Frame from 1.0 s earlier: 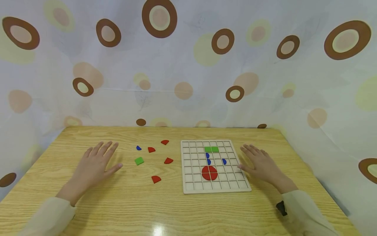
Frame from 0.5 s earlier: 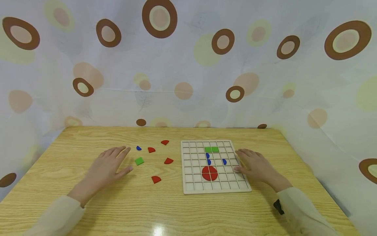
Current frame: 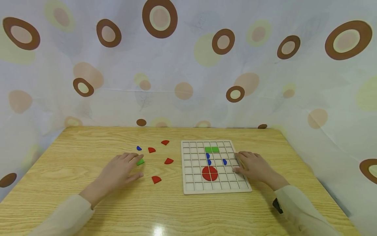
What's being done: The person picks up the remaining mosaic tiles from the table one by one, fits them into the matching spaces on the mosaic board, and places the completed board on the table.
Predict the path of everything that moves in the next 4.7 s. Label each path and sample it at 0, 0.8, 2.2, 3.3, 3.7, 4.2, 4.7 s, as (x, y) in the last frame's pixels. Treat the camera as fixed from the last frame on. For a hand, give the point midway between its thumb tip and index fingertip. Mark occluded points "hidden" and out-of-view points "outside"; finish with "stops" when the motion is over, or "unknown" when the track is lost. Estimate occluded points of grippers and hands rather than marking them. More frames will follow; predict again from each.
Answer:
red quarter-circle tile: (156, 180) (156, 180) (156, 179) (169, 169) (179, 165) (195, 165) (210, 166)
left hand: (149, 163) (162, 175) (163, 178) (174, 167) (183, 166) (199, 165) (214, 165)

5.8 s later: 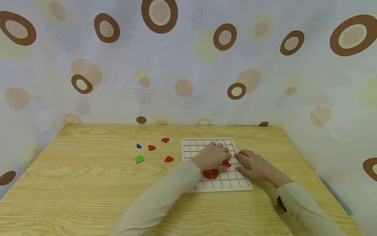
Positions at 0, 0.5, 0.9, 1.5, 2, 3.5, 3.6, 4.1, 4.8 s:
left hand: (230, 163) (232, 166) (233, 167) (232, 166) (232, 166) (228, 163) (225, 162) (208, 158) (187, 157)

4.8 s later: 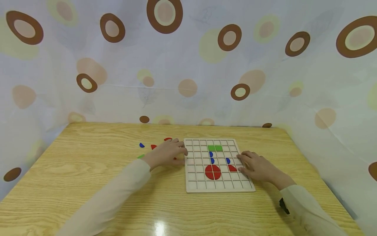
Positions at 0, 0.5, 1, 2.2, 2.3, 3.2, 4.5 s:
red quarter-circle tile: (174, 159) (174, 159) (172, 159) (172, 159) (172, 159) (183, 160) (220, 171)
left hand: (190, 157) (179, 157) (176, 158) (176, 159) (176, 159) (186, 159) (223, 169)

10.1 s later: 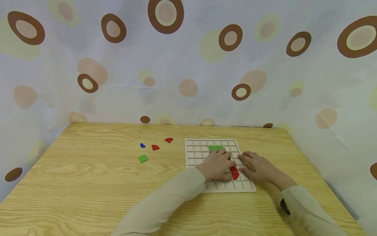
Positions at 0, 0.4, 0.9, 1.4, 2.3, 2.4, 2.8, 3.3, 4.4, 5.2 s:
left hand: (236, 169) (235, 169) (224, 164) (209, 160) (179, 150) (176, 149) (167, 146) (162, 147) stops

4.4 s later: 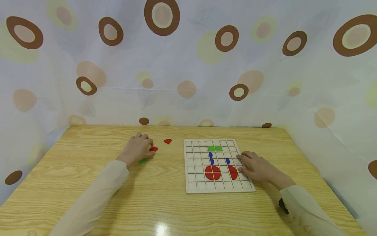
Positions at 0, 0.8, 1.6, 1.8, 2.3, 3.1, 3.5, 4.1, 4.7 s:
red quarter-circle tile: (154, 149) (155, 150) (155, 151) (156, 150) (163, 152) (182, 159) (192, 161) (208, 165) (220, 166)
left hand: (160, 150) (162, 150) (163, 151) (164, 151) (170, 151) (188, 158) (198, 160) (214, 164) (224, 165)

